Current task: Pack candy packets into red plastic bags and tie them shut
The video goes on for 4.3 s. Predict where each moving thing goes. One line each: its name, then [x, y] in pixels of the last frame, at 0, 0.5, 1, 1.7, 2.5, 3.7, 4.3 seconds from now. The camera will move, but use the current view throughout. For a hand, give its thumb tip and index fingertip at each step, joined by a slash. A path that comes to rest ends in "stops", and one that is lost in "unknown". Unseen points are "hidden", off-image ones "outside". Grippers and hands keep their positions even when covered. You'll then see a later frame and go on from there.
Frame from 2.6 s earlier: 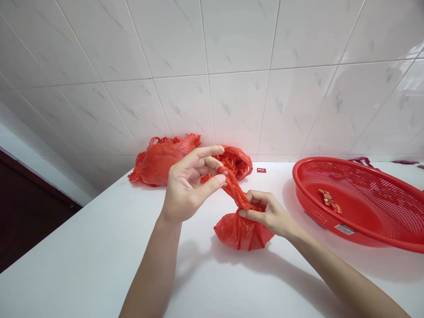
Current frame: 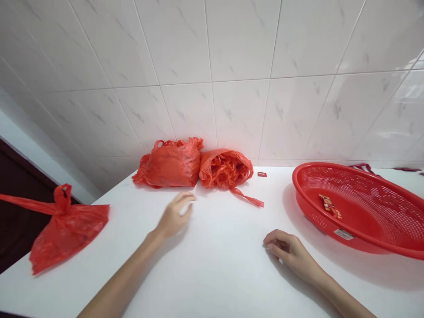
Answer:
red plastic bag with long handles: hidden hidden [257, 206] [262, 222] [259, 223] [281, 243] [271, 240]
crumpled red plastic bag: hidden hidden [248, 187] [247, 194] [232, 188] [232, 188] [229, 184]
left hand: [189, 204]/[197, 203] [232, 176]/[229, 169] [244, 214]/[248, 217] [253, 231]/[259, 212] [231, 195]/[231, 198] [231, 188]/[227, 184] [220, 189]/[209, 172]
right hand: [268, 245]/[266, 249] [268, 241]/[266, 246] [266, 237]/[264, 217] [272, 236]/[265, 223] [284, 221]/[275, 219] [296, 211]/[298, 223] [290, 211]/[280, 212]

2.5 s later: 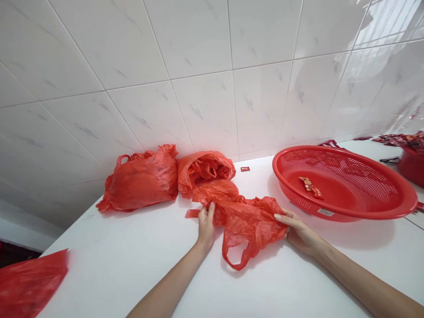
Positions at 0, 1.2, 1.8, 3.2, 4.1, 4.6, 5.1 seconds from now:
red plastic bag with long handles: [248, 223] [269, 240] [260, 236] [251, 203] [261, 214] [251, 217] [252, 221]
left hand: [215, 201]/[217, 203] [215, 192]/[210, 188] [203, 196]/[188, 180] [233, 217]/[234, 216] [227, 216]/[226, 211] [283, 248]/[293, 249] unknown
right hand: [273, 215]/[264, 214] [281, 202]/[285, 215] [276, 203]/[267, 206] [267, 223]/[266, 211] [279, 220]/[271, 207] [278, 227]/[276, 224] [281, 227]/[271, 202]

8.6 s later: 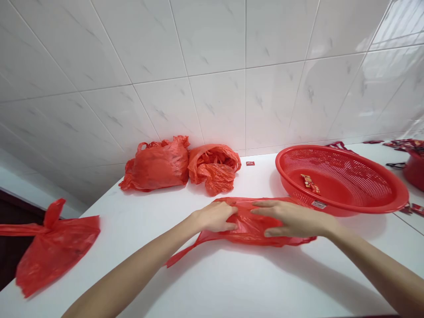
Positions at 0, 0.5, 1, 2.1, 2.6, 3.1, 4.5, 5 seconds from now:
small bunch of candy packets: [310, 184] [305, 177] [300, 171] hidden hidden hidden [322, 217] [344, 202]
red perforated plastic basket: [339, 179] [339, 179] [343, 182] [322, 177] [322, 177] [322, 177] [349, 193] [365, 184]
right hand: [270, 227]/[257, 215] [290, 178]/[290, 168] [298, 193]/[292, 177] unknown

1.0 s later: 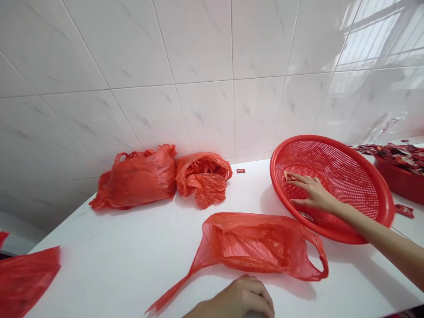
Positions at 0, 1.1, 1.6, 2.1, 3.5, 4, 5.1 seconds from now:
small bunch of candy packets: [290, 178] hidden hidden hidden [315, 223] [332, 207] [241, 237]
red perforated plastic basket: [331, 188] [318, 187] [318, 187] [318, 187] [339, 199] [349, 189] [343, 193]
left hand: outside outside outside outside outside outside [253, 291]/[258, 291]

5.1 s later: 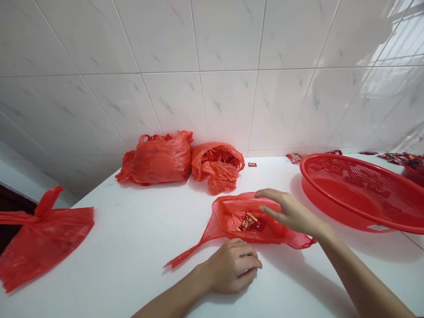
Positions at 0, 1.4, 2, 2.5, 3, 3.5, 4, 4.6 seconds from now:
red plastic bag with long handles: [250, 220] [256, 211] [252, 191] [248, 188] [246, 193] [244, 196] [243, 196] [243, 200]
left hand: [256, 270]/[260, 271] [228, 187]/[225, 191] [217, 160]/[217, 159] [216, 153]/[212, 164] [217, 166]/[212, 164] [213, 173]/[214, 182] [213, 181]/[203, 182] [218, 181]/[207, 186]
right hand: [261, 207]/[253, 200] [288, 182]/[285, 194] [285, 152]/[287, 159] [293, 154]/[286, 149] [232, 184]/[218, 176] [232, 180]/[218, 180] [232, 180]/[217, 184] [232, 185]/[223, 193]

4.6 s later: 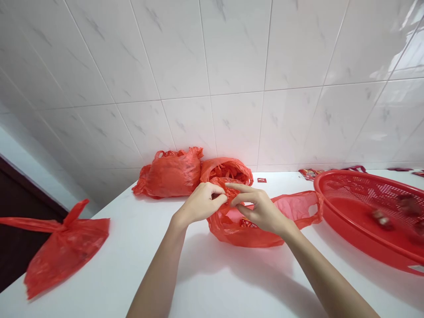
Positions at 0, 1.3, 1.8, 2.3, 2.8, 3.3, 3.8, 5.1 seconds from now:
red plastic bag with long handles: [249, 223] [246, 210] [251, 206] [246, 226] [246, 231] [244, 232] [243, 238] [243, 227]
left hand: [225, 199]/[213, 205] [224, 171]/[226, 175] [221, 166]/[218, 179] [236, 174]/[237, 188] [239, 180]/[228, 197] [237, 183]/[240, 189] [248, 188]/[251, 198] [240, 188]/[244, 187]
right hand: [239, 204]/[229, 212] [269, 189]/[260, 180] [281, 165]/[268, 175] [256, 172]/[261, 188] [237, 210]/[241, 207] [241, 195]/[243, 197] [231, 223]/[234, 218] [236, 195]/[247, 204]

